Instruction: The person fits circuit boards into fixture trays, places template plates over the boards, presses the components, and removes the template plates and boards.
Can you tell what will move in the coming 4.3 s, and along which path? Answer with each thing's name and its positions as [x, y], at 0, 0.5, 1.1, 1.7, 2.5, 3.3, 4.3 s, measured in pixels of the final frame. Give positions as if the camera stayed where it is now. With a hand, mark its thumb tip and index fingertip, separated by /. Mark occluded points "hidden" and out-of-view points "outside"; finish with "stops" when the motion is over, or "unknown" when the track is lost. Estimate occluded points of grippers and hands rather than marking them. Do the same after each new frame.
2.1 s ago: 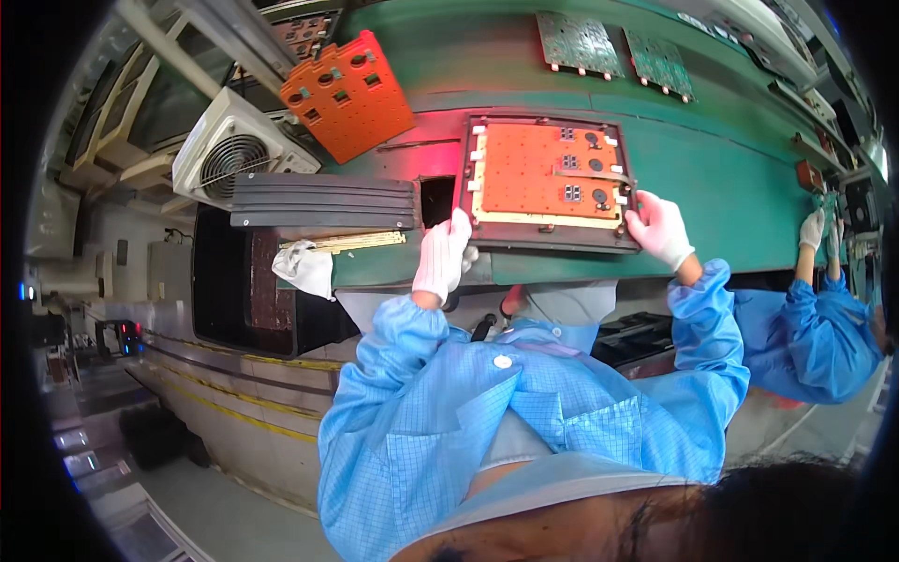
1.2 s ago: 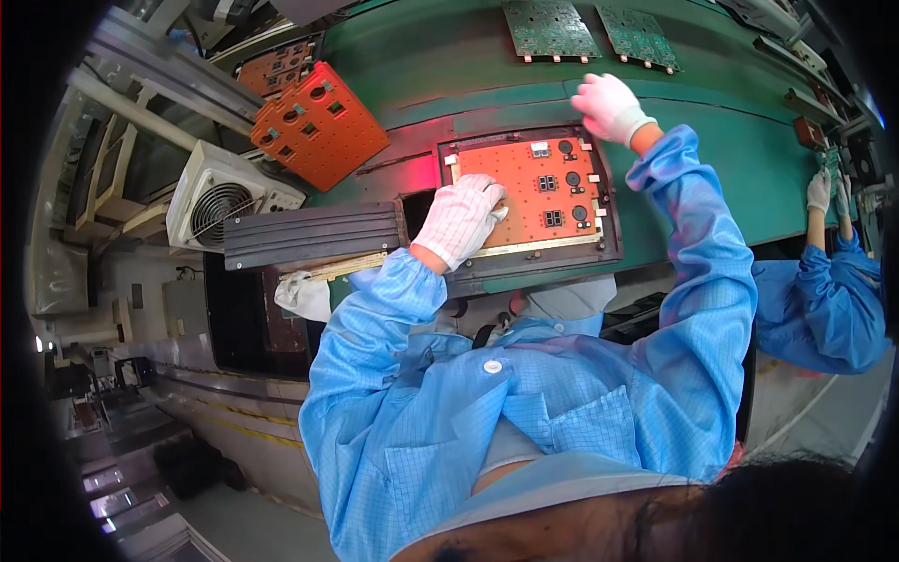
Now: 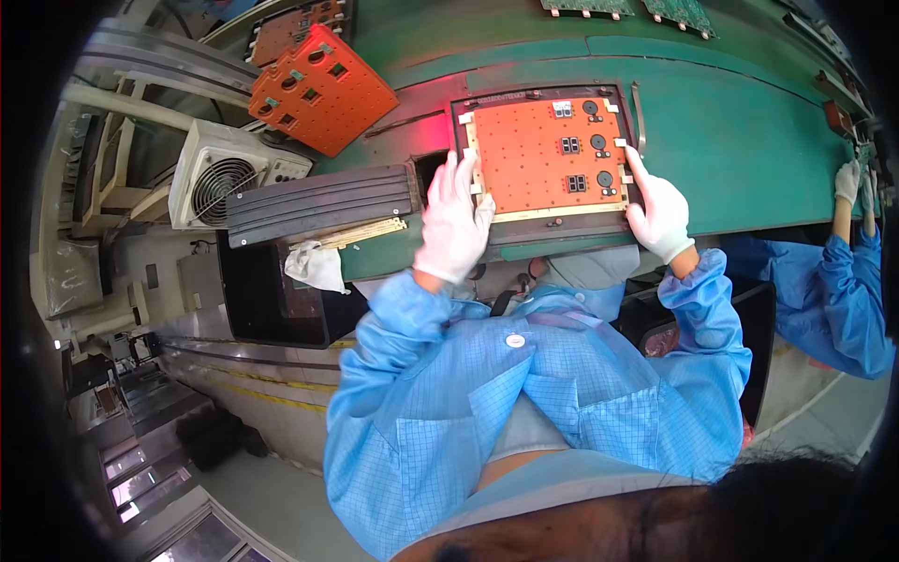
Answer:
orange template plate: [546, 155] [546, 158] [515, 94] [310, 108] [298, 108] stops
cream and green circuit board: [551, 212] [551, 212] [551, 212] [494, 195] [375, 75] [348, 71] [316, 171]
left hand: [479, 196]/[471, 153] [477, 197]/[486, 183] [472, 181]/[463, 158] [494, 185]/[488, 175] [295, 82]/[297, 69] [268, 49]/[282, 45] [267, 191]/[263, 188]
right hand: [638, 204]/[633, 147] [618, 156]/[613, 117] [587, 85]/[580, 45] [317, 88]/[286, 83] [500, 42]/[488, 46] [490, 34]/[465, 38] [412, 151]/[411, 143]

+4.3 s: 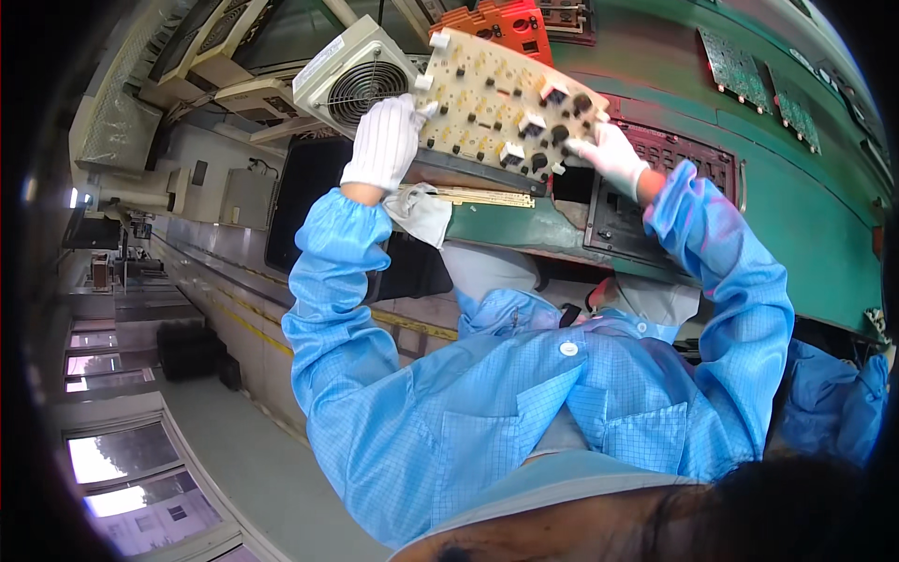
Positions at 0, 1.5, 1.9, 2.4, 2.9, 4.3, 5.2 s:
black fixture tray: [551, 17] [551, 17] [551, 17] [551, 17] [551, 17] [658, 180] [656, 202]
orange template plate: [555, 5] [555, 5] [555, 5] [555, 5] [555, 5] [671, 170] [670, 192]
cream and green circuit board: [506, 110] [490, 174] [497, 181] [707, 77] [683, 39] [721, 63] [721, 63]
cream and green circuit board: hidden hidden hidden [562, 24] [562, 24] [666, 215] [668, 242]
left hand: [419, 112]/[412, 107] [387, 156]/[398, 151] [414, 216]/[412, 201] [601, 212]/[593, 181] [601, 215]/[596, 195] [583, 188]/[579, 189] [654, 202]/[651, 189]
right hand: [563, 141]/[559, 135] [551, 184]/[550, 187] [568, 165]/[573, 147] [704, 107]/[700, 97] [652, 51]/[651, 43] [725, 238]/[732, 239] [730, 149]/[731, 146]

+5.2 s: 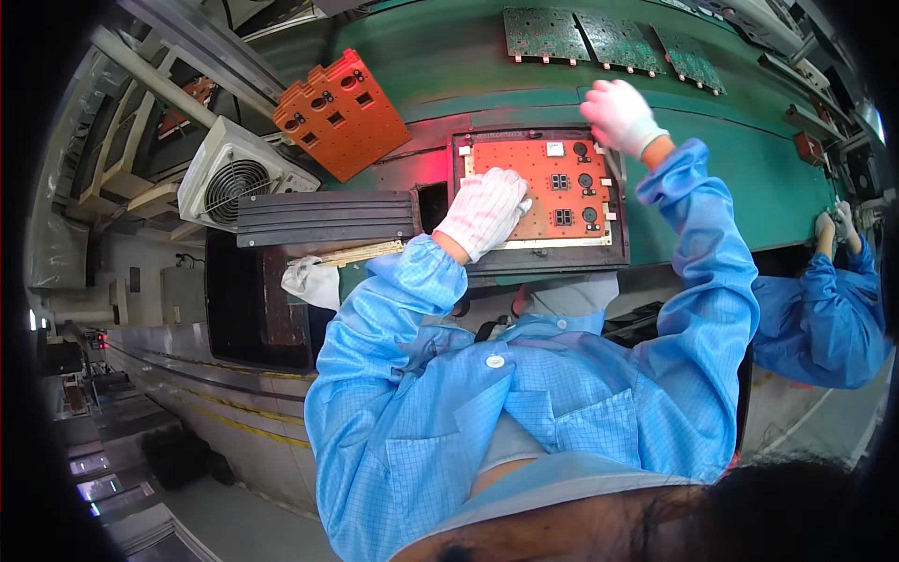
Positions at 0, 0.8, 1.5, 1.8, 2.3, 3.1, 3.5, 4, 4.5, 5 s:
orange template plate: [538, 190] [538, 190] [537, 190] [537, 187] [391, 121] [241, 160] stops
cream and green circuit board: [545, 243] [545, 243] [545, 243] [545, 243] [545, 243] [509, 179] [425, 85] [419, 78] [392, 118] [345, 180]
left hand: [523, 205]/[517, 194] [472, 135]/[461, 128] [462, 228]/[479, 203] [460, 229]/[470, 197] [474, 219]/[474, 196] [462, 164]/[464, 160] [341, 77]/[336, 65] [329, 71]/[334, 53] [309, 122]/[317, 112] [279, 205]/[270, 196]
right hand: [597, 123]/[597, 120] [599, 147]/[598, 116] [601, 199]/[602, 165] [604, 190]/[611, 158] [464, 85]/[433, 51] [382, 79]/[340, 55] [522, 81]/[512, 89] [499, 85]/[480, 65] [483, 137]/[476, 137] [423, 195]/[422, 181]

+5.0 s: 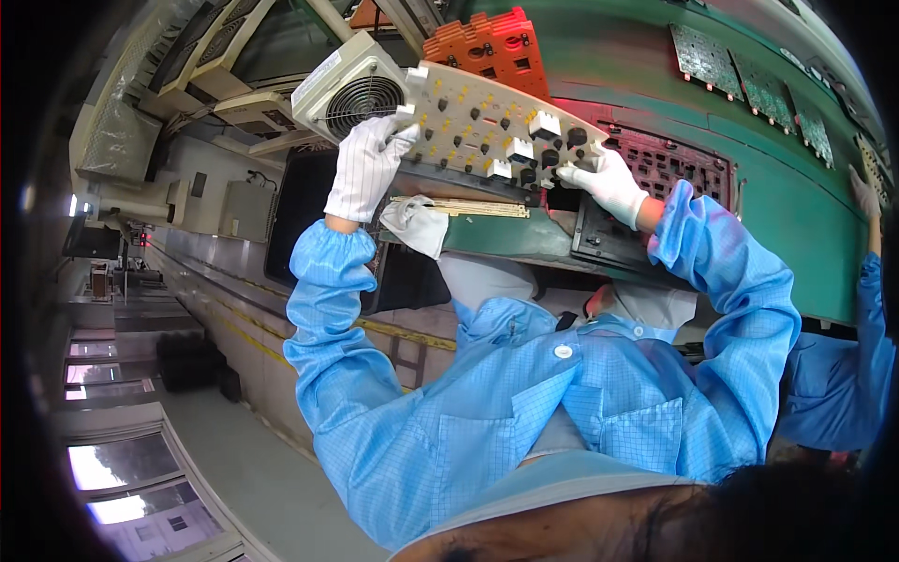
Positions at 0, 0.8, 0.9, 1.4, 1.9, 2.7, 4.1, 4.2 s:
black fixture tray: [656, 194] [656, 194] [656, 194] [656, 194] [656, 194] [656, 194] [634, 200] [625, 201]
cream and green circuit board: [500, 129] [502, 121] [502, 115] [470, 204] [475, 164] [612, 81] [650, 46] [650, 46]
left hand: [415, 133]/[405, 122] [431, 128]/[412, 112] [429, 120]/[406, 108] [391, 179]/[377, 177] [393, 112]/[400, 142] [519, 192]/[502, 159] [570, 218]/[559, 191] [557, 226]/[547, 194]
right hand: [561, 170]/[559, 156] [562, 156]/[563, 150] [563, 153]/[566, 151] [528, 212]/[534, 222] [551, 202]/[552, 196] [692, 96]/[694, 82] [708, 222]/[725, 188] [704, 220]/[720, 183]

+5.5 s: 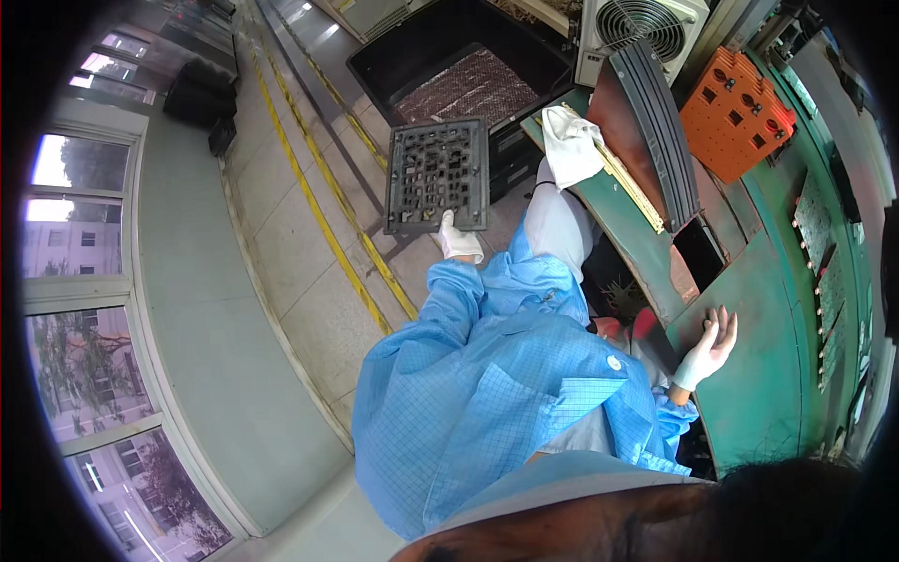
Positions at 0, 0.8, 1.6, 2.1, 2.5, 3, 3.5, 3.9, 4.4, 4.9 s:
black fixture tray: [441, 177] [446, 131] [461, 135] stops
black fixture tray: [437, 176] [442, 127] [453, 127] stops
black fixture tray: [775, 89] [775, 89] [775, 89] [775, 89] [775, 89] [775, 89] [775, 89] [775, 89] [773, 123] [815, 229]
orange template plate: [774, 81] [774, 81] [774, 81] [774, 81] [774, 81] [774, 81] [774, 81] [774, 81] [776, 121] [820, 226]
cream and green circuit board: hidden hidden hidden hidden hidden hidden hidden [771, 137] [758, 133] [802, 238]
left hand: [445, 209]/[446, 204] [467, 147]/[491, 146] [448, 172]/[454, 168] [528, 203]/[527, 186] [551, 209]/[552, 196] [518, 210]/[519, 200] [661, 275]/[676, 252] [684, 295]/[694, 283] [683, 299]/[692, 290] [695, 280]/[699, 264]
right hand: [716, 323]/[733, 313] [708, 320]/[727, 311] [711, 310]/[728, 303] [715, 315]/[730, 307] [714, 321]/[726, 314] [709, 316]/[725, 309] [695, 315]/[710, 306] [762, 233]/[774, 225] [787, 171]/[785, 181] [828, 268]/[830, 278]

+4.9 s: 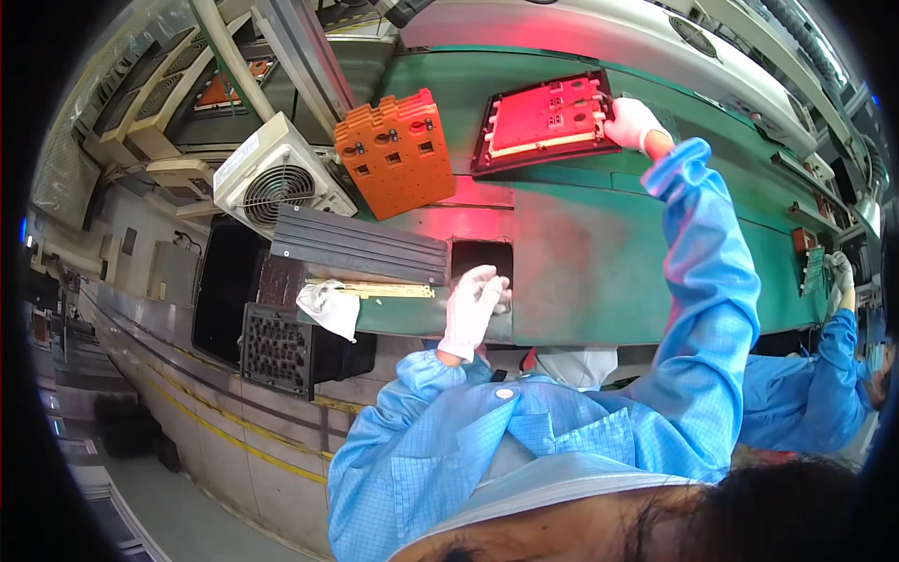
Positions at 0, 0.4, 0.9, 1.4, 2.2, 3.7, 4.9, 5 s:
black fixture tray: [545, 124] [592, 214] [588, 181] [585, 181] [558, 271] stops
orange template plate: [546, 115] [591, 204] hidden hidden [561, 263] [561, 263] [499, 166] [455, 163]
cream and green circuit board: [545, 143] [587, 241] hidden hidden [556, 310] stops
left hand: [499, 285]/[494, 270] [501, 260]/[499, 227] [498, 133]/[505, 117] [475, 120]/[484, 171] [503, 307]/[464, 314] [502, 294]/[500, 258] [513, 316]/[515, 291] [510, 426]/[500, 413]
right hand: [599, 121]/[612, 122] [662, 225]/[672, 224] [673, 152]/[669, 172] [685, 153]/[675, 173] [575, 277]/[572, 273] [618, 313]/[631, 266] [555, 176]/[547, 137] [500, 163]/[477, 131]

